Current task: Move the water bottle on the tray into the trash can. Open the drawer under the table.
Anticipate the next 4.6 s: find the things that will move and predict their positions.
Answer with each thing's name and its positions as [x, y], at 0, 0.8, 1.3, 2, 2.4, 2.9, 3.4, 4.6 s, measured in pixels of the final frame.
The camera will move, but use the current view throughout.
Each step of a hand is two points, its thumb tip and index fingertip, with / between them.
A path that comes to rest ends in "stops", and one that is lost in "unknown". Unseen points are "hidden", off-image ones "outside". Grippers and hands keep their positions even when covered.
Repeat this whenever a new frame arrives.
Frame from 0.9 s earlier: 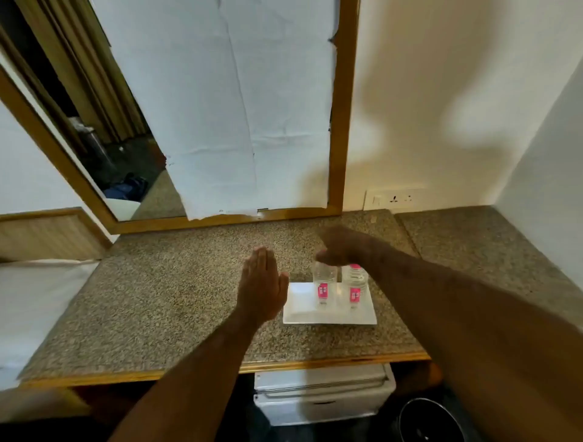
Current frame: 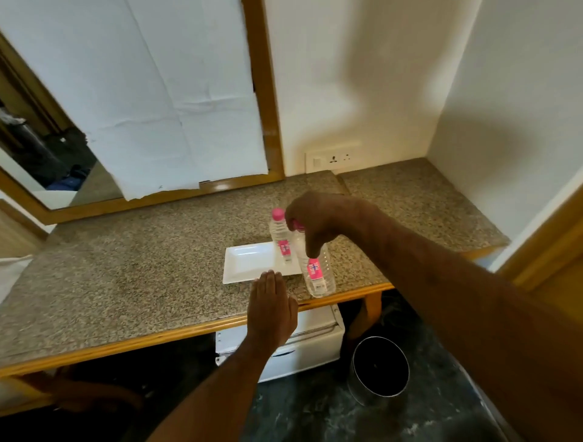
clear water bottle with pink cap: [313, 264] [386, 340] [368, 355] hidden hidden hidden hidden hidden
white mini fridge door: [296, 354] [296, 354] [296, 354] [296, 354] [309, 350] [311, 350] [310, 349] [322, 401]
left hand: [296, 301]/[283, 283] [360, 277]/[346, 260] [358, 276]/[344, 259] [268, 352]/[267, 329] [246, 360]/[241, 349] [250, 368]/[243, 351] [247, 371]/[242, 353] [261, 388]/[260, 379]
right hand: [318, 256]/[300, 231] [391, 341]/[386, 330] [373, 354]/[373, 349] [297, 349]/[298, 338] [265, 349]/[269, 342] [268, 360]/[270, 346] [268, 359]/[269, 345] [286, 390]/[291, 395]

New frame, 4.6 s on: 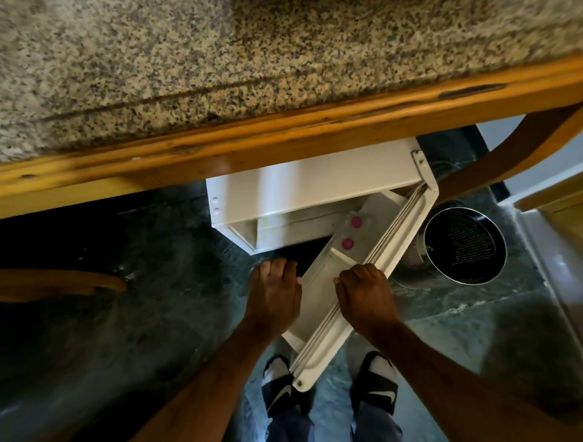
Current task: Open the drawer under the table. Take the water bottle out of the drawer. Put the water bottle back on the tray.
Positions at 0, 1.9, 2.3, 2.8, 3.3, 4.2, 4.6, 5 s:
white mini fridge door: [360, 284] [441, 300] [441, 300] [444, 324] [379, 302] [325, 226] [359, 240] [359, 240]
clear water bottle with pink cap: [354, 225] [378, 254] [414, 238] [437, 299] [345, 299] [286, 242] [339, 270] hidden
clear water bottle with pink cap: [345, 247] hidden [452, 260] [442, 301] [435, 328] [341, 254] [380, 269] hidden
left hand: [297, 279]/[292, 266] [375, 260]/[373, 247] [395, 231]/[379, 216] [407, 270]/[388, 259] [319, 277]/[299, 262] [272, 214]/[258, 204] [303, 197]/[286, 170] unknown
right hand: [341, 283]/[347, 289] [381, 273]/[389, 261] [467, 276]/[457, 234] [489, 298]/[471, 286] [421, 309]/[414, 300] [336, 241]/[334, 231] [401, 265]/[370, 228] unknown

